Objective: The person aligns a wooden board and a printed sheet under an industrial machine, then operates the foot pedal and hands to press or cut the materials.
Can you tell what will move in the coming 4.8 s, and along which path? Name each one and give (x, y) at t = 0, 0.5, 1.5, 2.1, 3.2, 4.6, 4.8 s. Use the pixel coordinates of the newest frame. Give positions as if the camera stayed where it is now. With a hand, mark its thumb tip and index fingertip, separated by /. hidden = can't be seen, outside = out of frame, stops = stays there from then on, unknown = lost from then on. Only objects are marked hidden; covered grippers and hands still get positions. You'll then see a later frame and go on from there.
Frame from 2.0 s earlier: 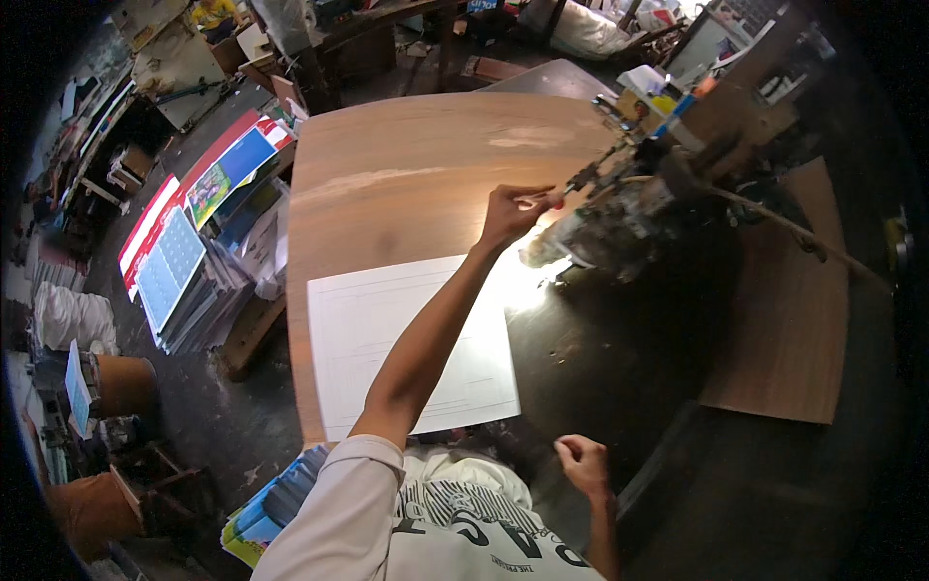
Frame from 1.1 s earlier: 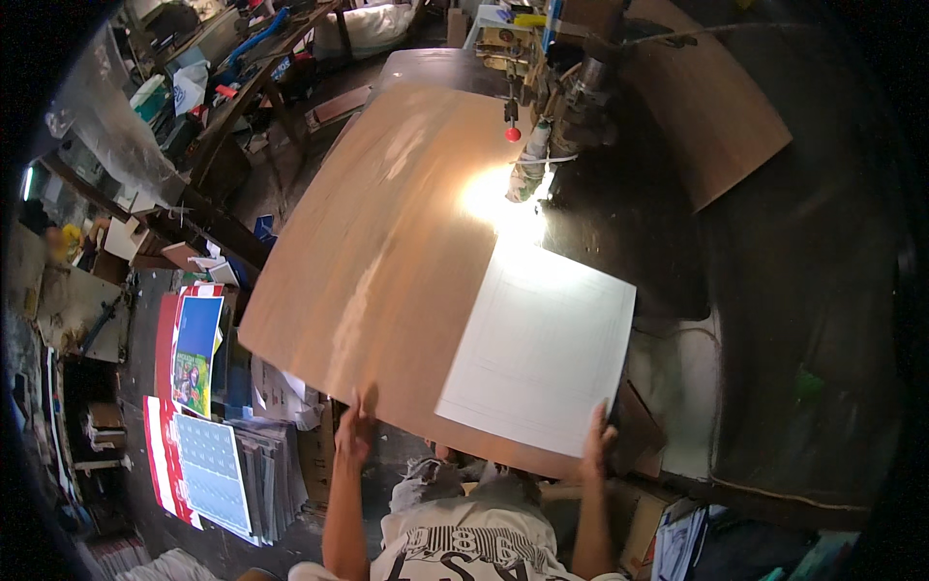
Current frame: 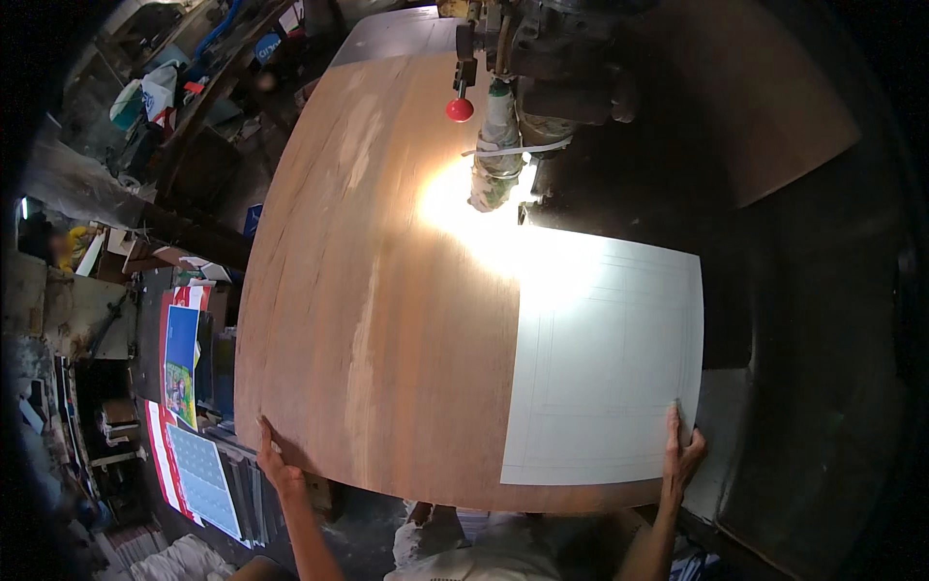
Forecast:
large wooden board with attached white printed sheet: (464, 290) (469, 282) (471, 279) (472, 277) (477, 276) (471, 266) (470, 267)
left hand: (264, 430)/(264, 415) (261, 417)/(269, 410) (262, 417)/(270, 408) (265, 406)/(270, 398) (270, 416)/(276, 408) (263, 391)/(266, 382) (260, 393)/(264, 381)
right hand: (671, 413)/(677, 435) (678, 402)/(682, 419) (680, 397)/(684, 414) (612, 498)/(640, 408) (623, 490)/(649, 400) (599, 489)/(639, 404) (603, 489)/(640, 402)

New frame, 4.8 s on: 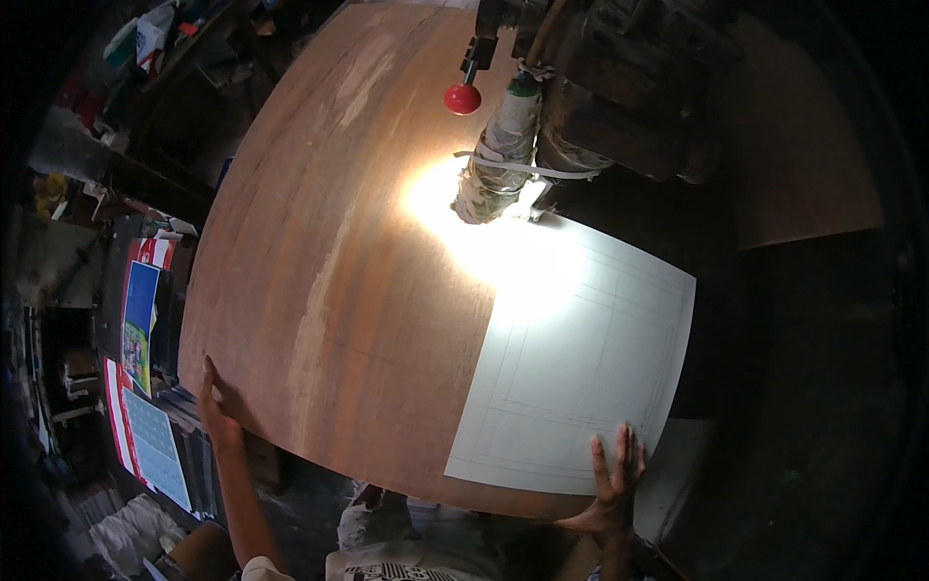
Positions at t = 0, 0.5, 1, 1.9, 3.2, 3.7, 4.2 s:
left hand: (203, 370)/(209, 356) (207, 369)/(213, 360) (205, 369)/(211, 361) (204, 374)/(214, 362) (202, 353)/(209, 350) stops
right hand: (543, 518)/(596, 440) (554, 519)/(601, 436) (558, 521)/(602, 434) (567, 514)/(611, 430) (564, 514)/(608, 426) (564, 514)/(611, 423) (567, 512)/(615, 421)

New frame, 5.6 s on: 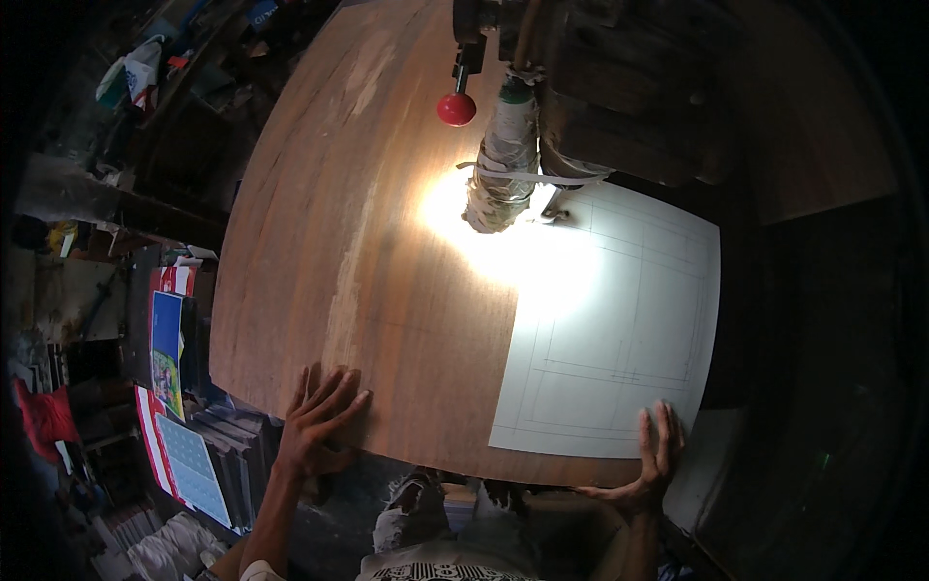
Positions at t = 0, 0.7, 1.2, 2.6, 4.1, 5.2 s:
large wooden board with attached white printed sheet: (460, 243) (461, 241) (461, 238) (463, 224) (462, 215) (460, 206)
right hand: (578, 486)/(646, 414) (580, 485)/(648, 412) (582, 481)/(651, 408) (588, 471)/(657, 393) unknown

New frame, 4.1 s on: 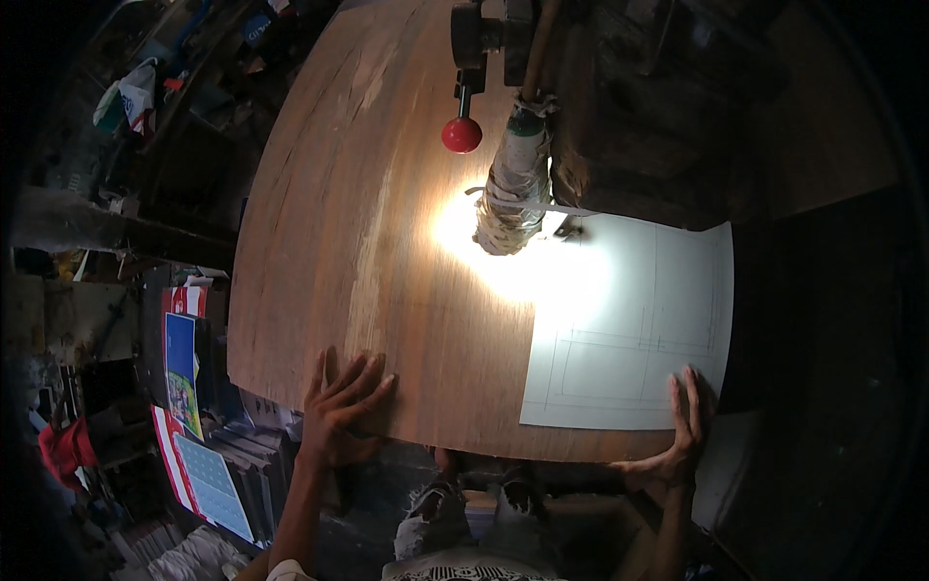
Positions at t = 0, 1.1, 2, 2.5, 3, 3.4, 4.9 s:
large wooden board with attached white printed sheet: (476, 237) (474, 229) (473, 224) (470, 222) (467, 220) (470, 214) (473, 196)
left hand: (379, 432)/(394, 380) (386, 421)/(394, 368) (386, 415)/(391, 357) (387, 411)/(388, 351) unknown

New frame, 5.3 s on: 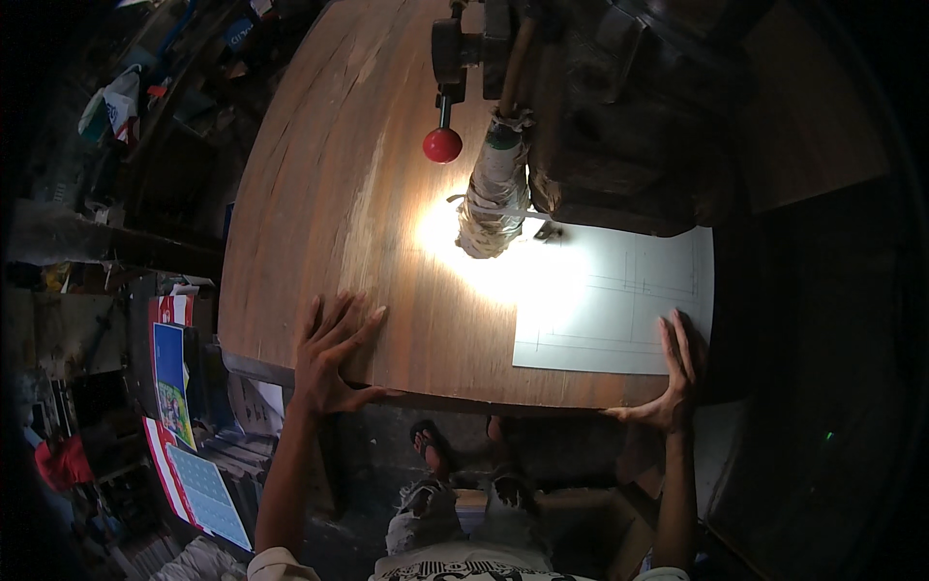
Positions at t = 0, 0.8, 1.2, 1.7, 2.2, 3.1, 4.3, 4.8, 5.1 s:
large wooden board with attached white printed sheet: (462, 206) (464, 201) (463, 199) (462, 199) (460, 197) (462, 190) (457, 168) stops
left hand: (392, 389)/(379, 312) (392, 376)/(379, 299) (387, 376)/(380, 296) (389, 370)/(376, 293) (390, 370)/(375, 292) (383, 364)/(373, 287) (391, 343)/(376, 260) stops

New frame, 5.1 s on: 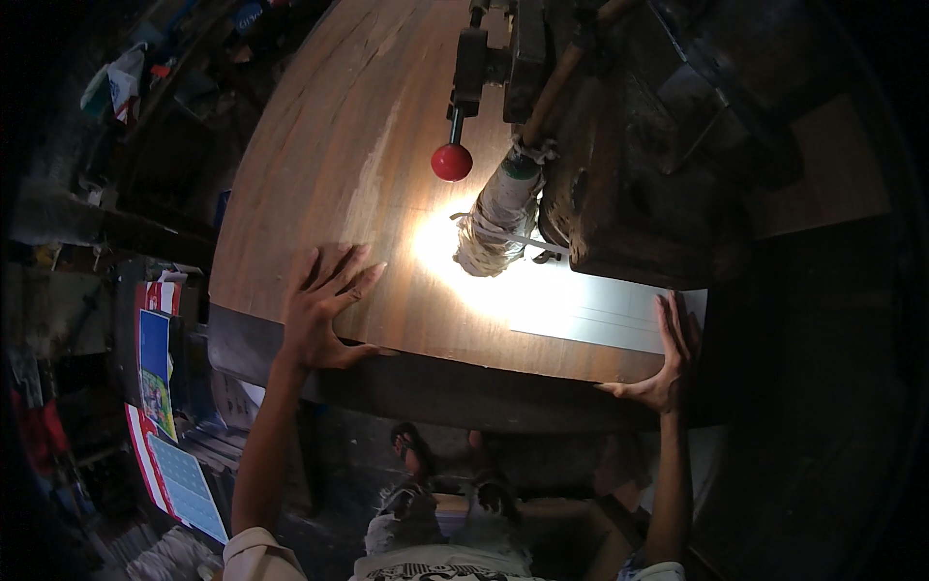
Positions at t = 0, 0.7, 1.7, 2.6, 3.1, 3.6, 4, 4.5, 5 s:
large wooden board with attached white printed sheet: (462, 186) (466, 183) hidden (468, 169) (466, 164) (466, 162) stops

